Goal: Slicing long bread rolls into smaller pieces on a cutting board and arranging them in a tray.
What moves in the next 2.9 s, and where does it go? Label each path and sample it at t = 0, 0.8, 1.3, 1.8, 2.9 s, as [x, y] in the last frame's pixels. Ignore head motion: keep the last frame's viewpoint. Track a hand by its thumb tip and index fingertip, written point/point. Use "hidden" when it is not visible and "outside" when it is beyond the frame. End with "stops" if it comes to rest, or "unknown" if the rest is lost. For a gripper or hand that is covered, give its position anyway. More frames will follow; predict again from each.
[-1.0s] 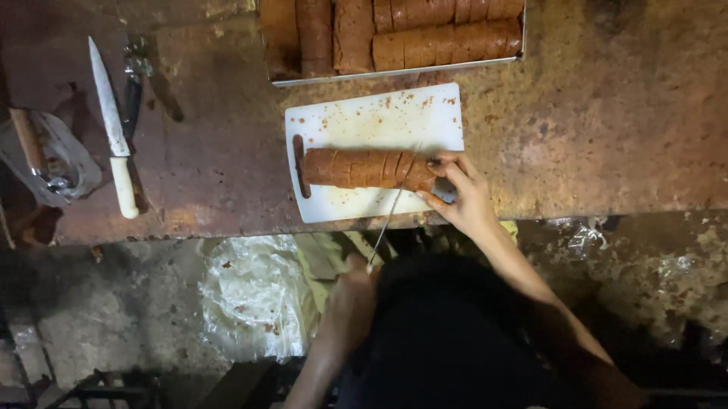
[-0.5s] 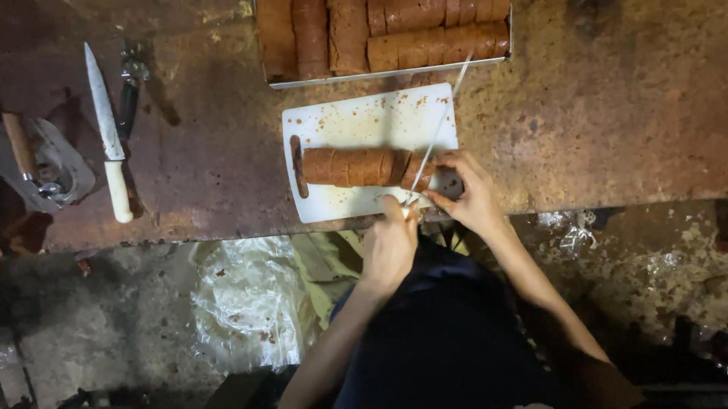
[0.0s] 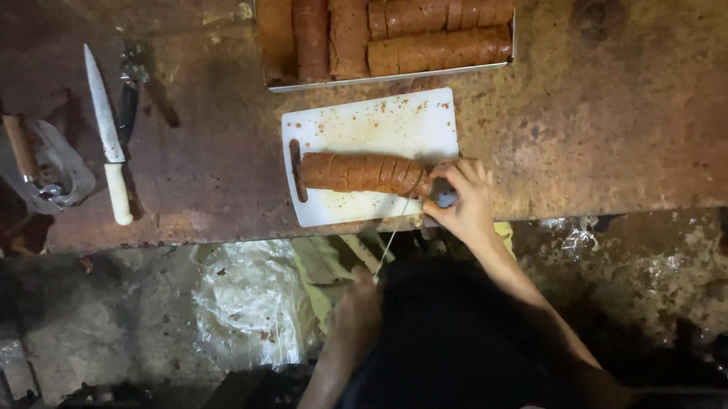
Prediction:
sliced brown bread roll: [366, 174] [355, 175] [339, 115] outside outside
long knife with white handle: [389, 243] [249, 172] [229, 150] stops
left hand: [391, 278]/[373, 288] [281, 208]/[254, 205] [336, 149]/[324, 102] outside outside
right hand: [421, 201]/[433, 180] [407, 202]/[396, 149] [392, 146]/[382, 100] outside outside

